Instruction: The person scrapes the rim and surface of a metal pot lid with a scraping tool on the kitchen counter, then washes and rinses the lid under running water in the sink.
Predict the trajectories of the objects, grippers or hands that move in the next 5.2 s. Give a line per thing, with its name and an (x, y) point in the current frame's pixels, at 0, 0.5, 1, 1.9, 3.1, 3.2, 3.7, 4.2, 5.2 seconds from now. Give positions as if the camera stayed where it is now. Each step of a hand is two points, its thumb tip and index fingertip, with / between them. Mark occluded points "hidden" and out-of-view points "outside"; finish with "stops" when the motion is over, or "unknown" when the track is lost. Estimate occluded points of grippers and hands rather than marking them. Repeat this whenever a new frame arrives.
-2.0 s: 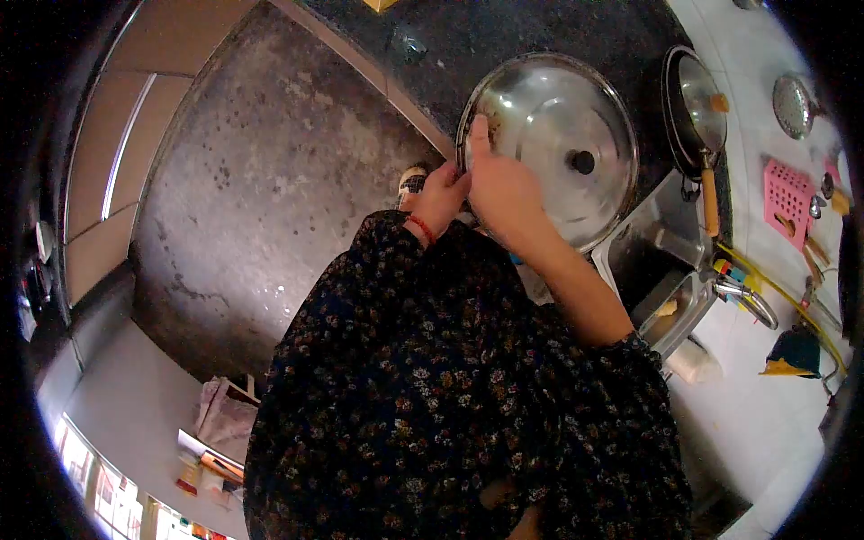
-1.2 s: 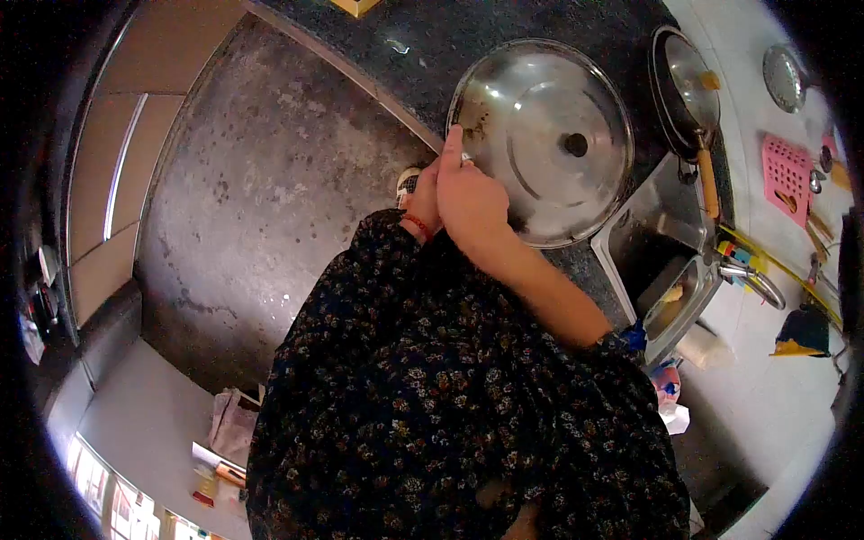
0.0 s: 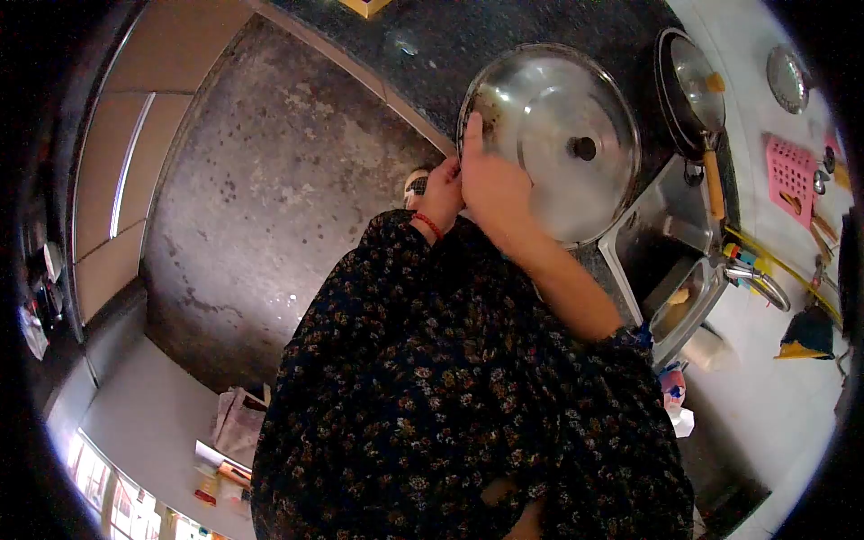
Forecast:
blue-handled scraping knife: (481, 223) (481, 224) (479, 221) (536, 175) (528, 174) (528, 191) (527, 179) (539, 156) (536, 178)
right hand: (477, 171)/(480, 122) (466, 173)/(481, 126) (464, 171)/(480, 126) (504, 138)/(492, 107) (501, 143)/(490, 104) (500, 159)/(490, 118) (502, 144)/(503, 102) (509, 119)/(496, 95) (503, 139)/(492, 109)

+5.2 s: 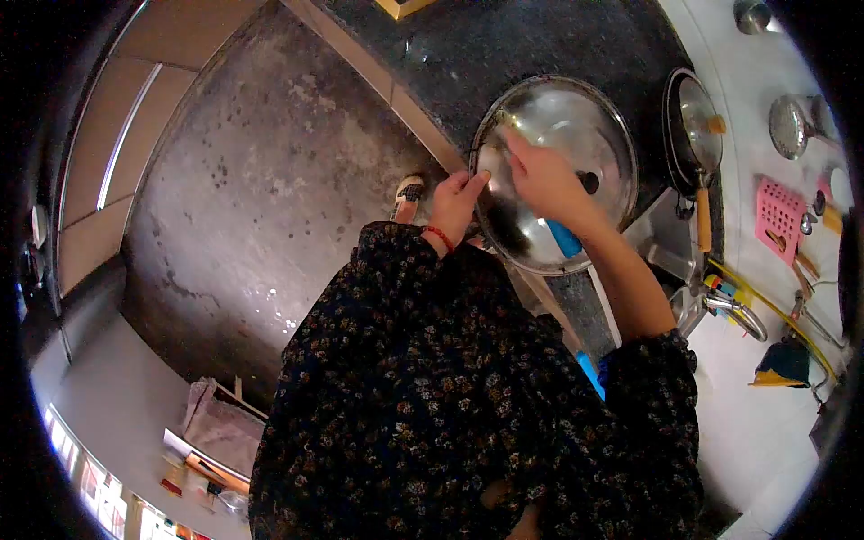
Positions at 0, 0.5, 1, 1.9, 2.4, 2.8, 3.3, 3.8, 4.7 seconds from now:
large steel pot lid with black knob: (556, 174) (555, 174) (557, 174) (538, 176) (540, 174) (541, 174) stops
blue-handled scraping knife: (541, 200) (569, 186) (565, 218) (577, 157) (528, 175) (503, 222) (516, 191) (513, 219) (505, 201)
left hand: (483, 173)/(483, 187) (483, 175)/(482, 187) (481, 174)/(483, 182) (451, 147)/(456, 159) (445, 164)/(456, 184) (441, 166)/(458, 182) (449, 160)/(459, 182) stops
right hand: (515, 159)/(508, 128) (540, 149)/(526, 116) (546, 180)/(533, 138) (567, 122)/(560, 102) (507, 144)/(507, 100) (483, 191)/(482, 142) (503, 150)/(507, 115) (497, 187)/(498, 141) (487, 229)/(483, 179)

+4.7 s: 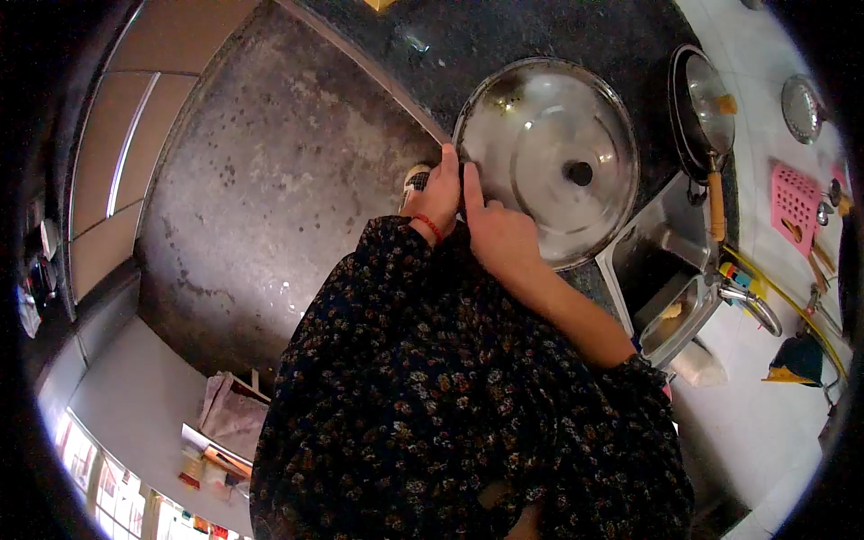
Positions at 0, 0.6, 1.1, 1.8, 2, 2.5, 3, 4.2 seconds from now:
blue-handled scraping knife: (499, 191) (493, 178) (495, 191) (499, 209) (507, 250) (510, 186) hidden (495, 207)
left hand: (443, 149)/(463, 169) (443, 149)/(461, 162) (451, 141)/(471, 164) (445, 146)/(466, 161) (448, 138)/(474, 156) (469, 189)/(473, 193) (471, 183)/(481, 182) (477, 181)/(485, 185)
right hand: (483, 221)/(476, 169) (480, 141)/(507, 98) (476, 208)/(480, 161) (485, 176)/(492, 130) (489, 223)/(483, 179) (499, 150)/(502, 112) (489, 215)/(482, 170) (485, 174)/(494, 130)

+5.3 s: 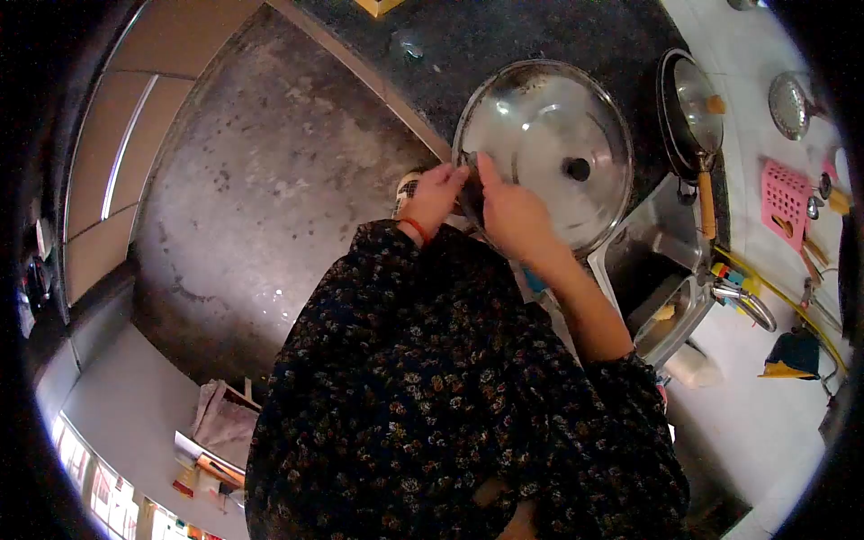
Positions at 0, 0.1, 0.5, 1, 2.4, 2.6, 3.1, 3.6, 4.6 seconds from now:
blue-handled scraping knife: (509, 232) (523, 212) (532, 144) (502, 210) (505, 191) (508, 188) (516, 184) (534, 168) (545, 142)
left hand: (467, 170)/(467, 177) (455, 151)/(460, 165) (465, 173)/(462, 172) (464, 168)/(458, 163) (465, 176)/(462, 183) (468, 176)/(463, 183) (470, 173)/(465, 180) (472, 167)/(464, 173) (470, 162)/(460, 170)
right hand: (491, 200)/(491, 160) (503, 165)/(507, 121) (521, 112)/(522, 82) (475, 172)/(470, 132) (481, 164)/(483, 115) (484, 157)/(484, 109) (493, 151)/(490, 115) (507, 127)/(498, 93) (510, 118)/(496, 91)

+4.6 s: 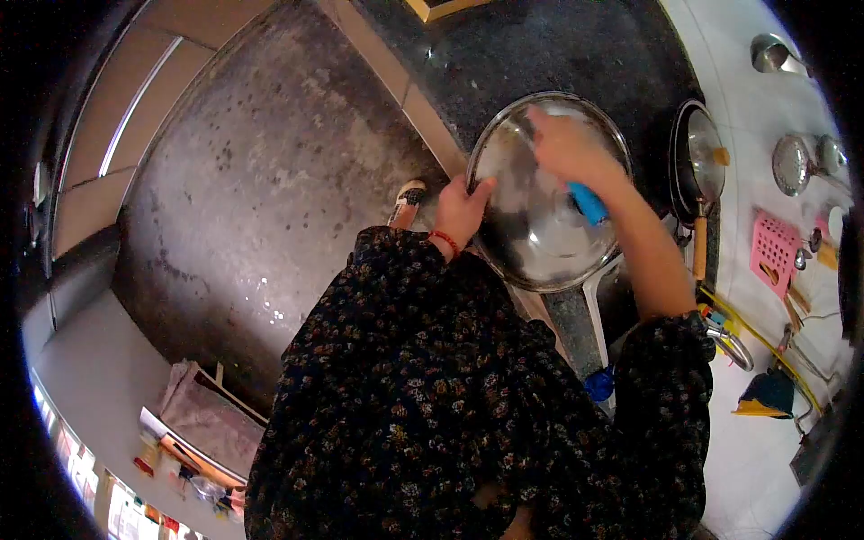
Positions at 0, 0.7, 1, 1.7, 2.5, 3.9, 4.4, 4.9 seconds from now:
blue-handled scraping knife: (566, 173) (558, 204) (554, 210) (571, 162) hidden (529, 243) (539, 245) (542, 233)
left hand: (490, 180)/(477, 186) (492, 172)/(478, 179) (493, 169)/(484, 174) (489, 225)/(484, 221) (489, 224)/(486, 222) (492, 219)/(484, 222) (501, 215)/(490, 222) (496, 214)/(492, 216)
right hand: (537, 145)/(527, 117) (539, 165)/(535, 132) (536, 170)/(534, 132) (556, 129)/(559, 102) (493, 240)/(498, 185) (514, 210)/(513, 168) (515, 219)/(516, 175) (524, 206)/(512, 164)

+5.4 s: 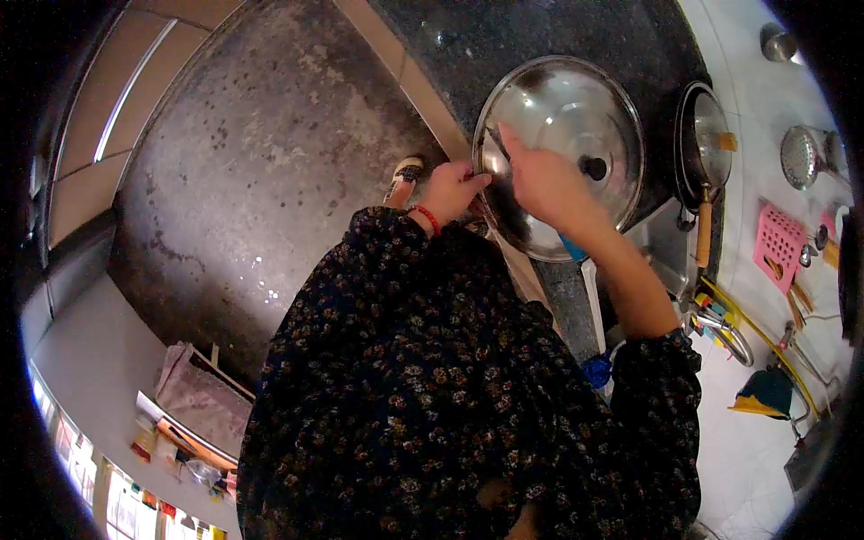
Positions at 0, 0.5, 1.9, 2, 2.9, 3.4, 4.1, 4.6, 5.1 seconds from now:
blue-handled scraping knife: (540, 201) (533, 194) (576, 147) (569, 148) (592, 128) (576, 140) (575, 140) (539, 206) (554, 171)
left hand: (490, 176)/(483, 185) (489, 190)/(485, 208) (490, 180)/(483, 197) (490, 183)/(484, 198) (488, 179)/(482, 193) (490, 180)/(483, 195) (480, 179)/(465, 195) (482, 178)/(474, 202) (483, 177)/(476, 197)
right hand: (522, 173)/(509, 128) (515, 157)/(511, 113) (549, 111)/(540, 84) (546, 108)/(537, 81) (561, 89)/(557, 70) (550, 101)/(543, 82) (554, 103)/(544, 73) (512, 159)/(496, 127) (531, 129)/(520, 98)

